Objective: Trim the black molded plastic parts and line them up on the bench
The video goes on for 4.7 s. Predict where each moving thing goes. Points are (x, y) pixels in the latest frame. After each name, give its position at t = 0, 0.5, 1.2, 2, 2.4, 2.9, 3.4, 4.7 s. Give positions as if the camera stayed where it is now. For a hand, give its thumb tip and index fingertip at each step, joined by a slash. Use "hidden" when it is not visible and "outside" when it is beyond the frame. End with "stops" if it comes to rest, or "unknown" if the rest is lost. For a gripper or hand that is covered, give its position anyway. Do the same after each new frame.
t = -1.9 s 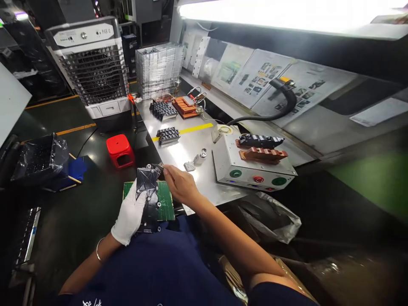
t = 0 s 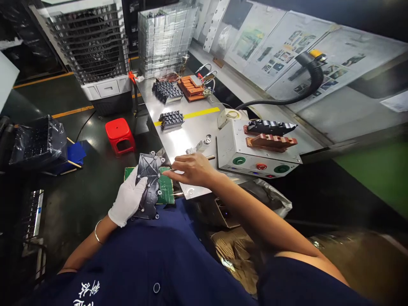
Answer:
black molded plastic part: (149, 185) (147, 188) (148, 185) (147, 184) (145, 181) (145, 182) (152, 181) (133, 174)
thin trimming knife: (178, 168) (177, 170) (177, 174) (174, 177) (173, 177) (171, 173) (173, 158) (155, 176)
left hand: (146, 177)/(143, 162) (145, 179)/(144, 165) (145, 177)/(143, 165) (143, 176)/(140, 165) (141, 174)/(138, 162) (141, 175)/(140, 164) (154, 181)/(158, 169) (128, 172)/(126, 162)
right hand: (163, 172)/(177, 172) (163, 174)/(180, 176) (163, 171)/(176, 180) (161, 171)/(171, 182) (159, 172)/(170, 183) (159, 170)/(171, 178) (160, 163)/(165, 165) (151, 175)/(148, 175)

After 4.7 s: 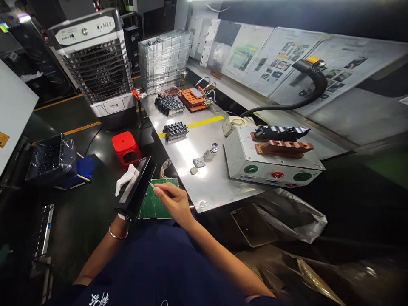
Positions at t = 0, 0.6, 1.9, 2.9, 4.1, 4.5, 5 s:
black molded plastic part: (137, 188) (142, 181) (121, 176) hidden (158, 195) (155, 201) (155, 210)
thin trimming knife: (159, 190) (182, 185) hidden (179, 183) (189, 167) (193, 174) (196, 180)
left hand: (132, 186)/(130, 176) (148, 190)/(146, 187) (134, 169)/(115, 161) unknown
right hand: (155, 189)/(152, 188) (168, 185)/(167, 175) (165, 188)/(163, 194) (173, 181)/(169, 181) (182, 166)/(179, 166) (186, 178)/(183, 176) (190, 186)/(186, 184)

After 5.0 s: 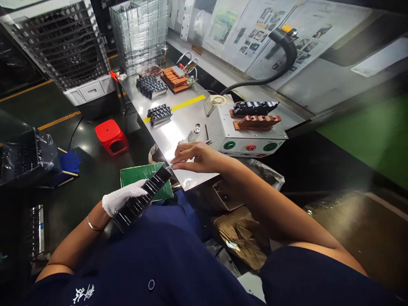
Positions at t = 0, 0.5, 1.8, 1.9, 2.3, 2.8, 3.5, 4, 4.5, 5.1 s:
black molded plastic part: (143, 198) (141, 195) (148, 179) (147, 181) (151, 187) (151, 187) (143, 188) (146, 197) (144, 192) (144, 197)
thin trimming knife: (180, 162) (172, 158) (179, 175) (179, 177) (182, 183) (181, 186) (180, 182) (176, 177) (179, 185) (170, 188)
left hand: (148, 192)/(156, 188) (145, 185)/(150, 192) (148, 194)/(134, 170) (149, 195)/(135, 172) (152, 200)/(142, 175) (152, 200)/(143, 177) (141, 197)/(133, 179) (139, 200)/(139, 187) (140, 199)/(138, 182) (140, 199)/(148, 182)
right hand: (174, 170)/(170, 167) (169, 156)/(167, 162) (166, 181)/(176, 179) (166, 182)/(181, 183) (169, 190)/(182, 188) (170, 192)/(182, 190) (174, 183)/(176, 190) (168, 179)/(175, 186) (169, 196)/(178, 192) (160, 210)/(170, 193)

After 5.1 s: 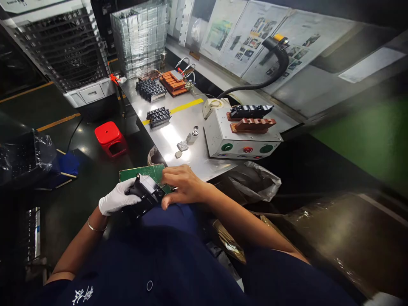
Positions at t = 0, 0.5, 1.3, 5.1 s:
black molded plastic part: (144, 196) (145, 192) (146, 192) (259, 122)
left hand: (140, 198)/(147, 182) (142, 193)/(148, 177) (145, 192)/(151, 177) (302, 159)/(297, 149)
right hand: (160, 208)/(170, 192) (159, 198)/(170, 186) (164, 198)/(178, 190) (330, 229)/(324, 234)

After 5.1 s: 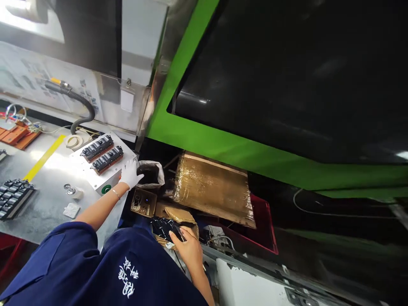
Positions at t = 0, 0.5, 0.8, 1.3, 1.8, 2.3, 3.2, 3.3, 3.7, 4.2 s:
black molded plastic part: (167, 229) (153, 212) (153, 213) (73, 292) outside outside outside outside outside outside
thin trimming knife: hidden (182, 218) (192, 222) (119, 279) outside outside outside outside outside outside
left hand: (141, 175)/(136, 167) (106, 189)/(111, 183) (109, 189)/(113, 182) (80, 291)/(82, 277) outside outside outside outside outside outside
right hand: (173, 232)/(175, 230) (168, 216)/(170, 213) (175, 220)/(175, 216) (102, 297)/(107, 287) outside outside outside outside unknown

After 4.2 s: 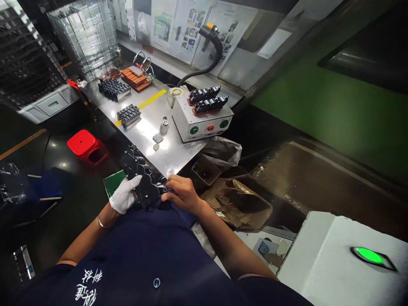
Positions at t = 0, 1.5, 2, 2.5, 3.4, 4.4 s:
black molded plastic part: (143, 178) (137, 198) (137, 199) (134, 200) (118, 180) hidden
thin trimming knife: (167, 189) (143, 198) (143, 202) (143, 195) (147, 187) (150, 183)
left hand: (141, 176)/(143, 169) (133, 193)/(140, 200) (135, 194)/(140, 199) (134, 191)/(141, 198) (116, 178)/(118, 171) unknown
right hand: (161, 199)/(168, 194) (144, 199)/(144, 201) (141, 203)/(143, 205) (140, 194)/(144, 198) (146, 182)/(143, 181) (148, 183)/(150, 186)

